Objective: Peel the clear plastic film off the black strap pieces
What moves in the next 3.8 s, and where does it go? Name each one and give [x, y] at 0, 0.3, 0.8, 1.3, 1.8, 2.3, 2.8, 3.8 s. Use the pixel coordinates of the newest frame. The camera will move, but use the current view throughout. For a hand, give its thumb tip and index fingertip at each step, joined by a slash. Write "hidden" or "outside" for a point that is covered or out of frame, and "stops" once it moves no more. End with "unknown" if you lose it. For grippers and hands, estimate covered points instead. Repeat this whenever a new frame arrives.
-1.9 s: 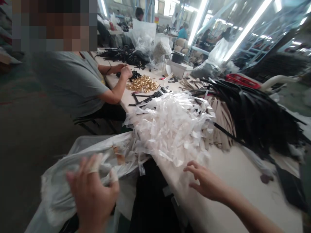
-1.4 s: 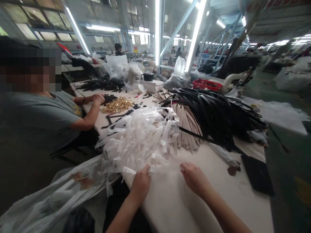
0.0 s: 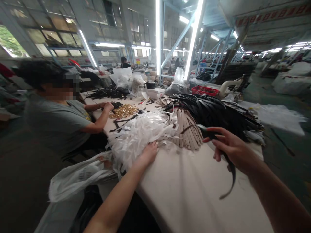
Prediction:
black strap: [225, 150] [201, 198] [184, 190] [202, 199] [199, 223] outside outside outside
clear plastic sleeve: hidden hidden [177, 152] [180, 146] [180, 163] [176, 165] [177, 165] [190, 169]
left hand: [159, 148]/[160, 143] [165, 160]/[165, 152] [194, 176]/[195, 177] [189, 175]/[187, 174] [186, 170]/[187, 174] [181, 166]/[181, 170] [184, 166]/[185, 170] [196, 178]/[199, 187]
right hand: [209, 141]/[206, 132] [202, 199]/[200, 186] [195, 167]/[191, 168] [188, 150]/[186, 150] [187, 178]/[188, 185] [191, 181]/[187, 187] [187, 179]/[183, 188] [199, 195]/[195, 205]

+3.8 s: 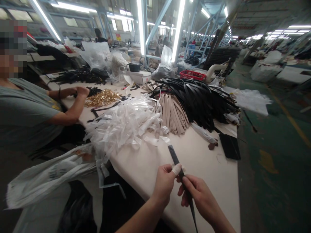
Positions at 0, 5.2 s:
black strap: [191, 205] [166, 168]
clear plastic sleeve: [173, 155] [150, 142]
left hand: [179, 163]/[182, 170] [147, 129]/[150, 129]

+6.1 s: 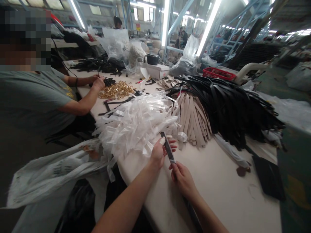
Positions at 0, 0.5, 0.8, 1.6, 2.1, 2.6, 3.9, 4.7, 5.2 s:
black strap: [189, 205] [188, 210] [187, 211] [186, 222] [183, 164] [192, 168] [199, 178] stops
clear plastic sleeve: [173, 162] [173, 176] [177, 191] [179, 194] [172, 179] [199, 169] [203, 184] stops
black strap: hidden hidden hidden hidden hidden [239, 132] outside outside outside
clear plastic sleeve: hidden hidden hidden hidden hidden hidden [190, 150] [186, 174] [182, 181]
left hand: [168, 142]/[172, 143] [162, 147]/[166, 147] [169, 157]/[174, 158] [175, 160]/[180, 159] [186, 165]/[189, 166] [193, 176]/[200, 167] [189, 159]/[191, 157] [169, 170]/[173, 165] [180, 185]/[189, 193]
right hand: [173, 163]/[170, 171] [171, 167]/[169, 173] [170, 162]/[166, 167] [173, 111]/[173, 116] [277, 105]/[261, 109] [237, 132]/[235, 132] [213, 170]/[207, 172] [202, 185]/[201, 171] [190, 198]/[185, 195]

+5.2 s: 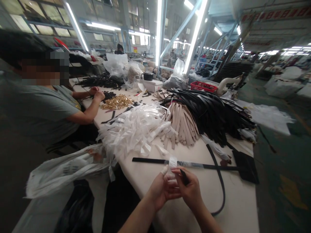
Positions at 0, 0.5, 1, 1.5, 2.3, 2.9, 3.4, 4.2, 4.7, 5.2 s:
black strap: [217, 212] [214, 218] [217, 218] [217, 220] [211, 211] [196, 220] [190, 222] [192, 218] [197, 224] [194, 227]
clear plastic sleeve: [172, 165] [165, 152] [170, 165] [166, 162] [163, 162] [169, 164] [163, 155] [173, 170] [179, 175] [172, 170]
left hand: [170, 169]/[178, 176] [165, 149]/[165, 147] [172, 168]/[175, 170] [170, 165]/[172, 167] [168, 166]/[170, 169] [175, 176]/[180, 182] [173, 169]/[180, 179] [186, 192]/[194, 204] [191, 196]/[199, 209] [181, 177]/[187, 183]
right hand: [177, 175]/[173, 173] [172, 174]/[173, 170] [172, 172]/[172, 181] [176, 173]/[172, 177] [172, 181]/[170, 188] [177, 193]/[172, 201] [181, 198]/[177, 208] unknown

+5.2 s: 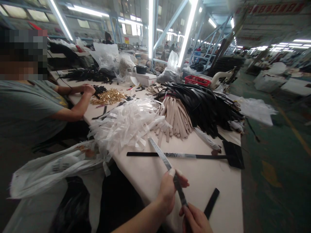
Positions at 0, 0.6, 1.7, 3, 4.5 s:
black strap: [187, 212] [192, 222] [193, 222] [177, 203] [189, 220]
clear plastic sleeve: [167, 163] [168, 166] [170, 167] [166, 169] [174, 184]
left hand: [175, 169]/[180, 174] [174, 167]/[177, 172] [179, 175]/[184, 182] [160, 143]/[166, 149] [167, 156]/[170, 154]
right hand: [183, 206]/[182, 220] [186, 203]/[181, 212] [185, 200]/[184, 216] [163, 162]/[161, 171] [156, 130]/[158, 136]

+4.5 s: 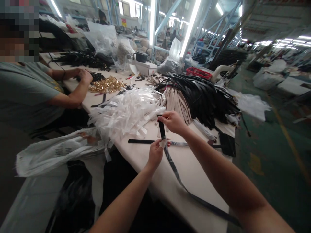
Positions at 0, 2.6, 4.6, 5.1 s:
black strap: [186, 191] [179, 135] stops
clear plastic sleeve: [173, 165] [170, 138] stops
black strap: hidden [186, 179] [175, 159] [172, 160]
clear plastic sleeve: hidden [137, 136] [160, 144] [157, 145]
left hand: [167, 141]/[169, 140] [138, 140]/[142, 136] [138, 113]/[141, 109] [162, 151]/[163, 156]
right hand: [157, 117]/[159, 122] [172, 147]/[170, 151] [166, 155]/[166, 162] [164, 157]/[164, 160]

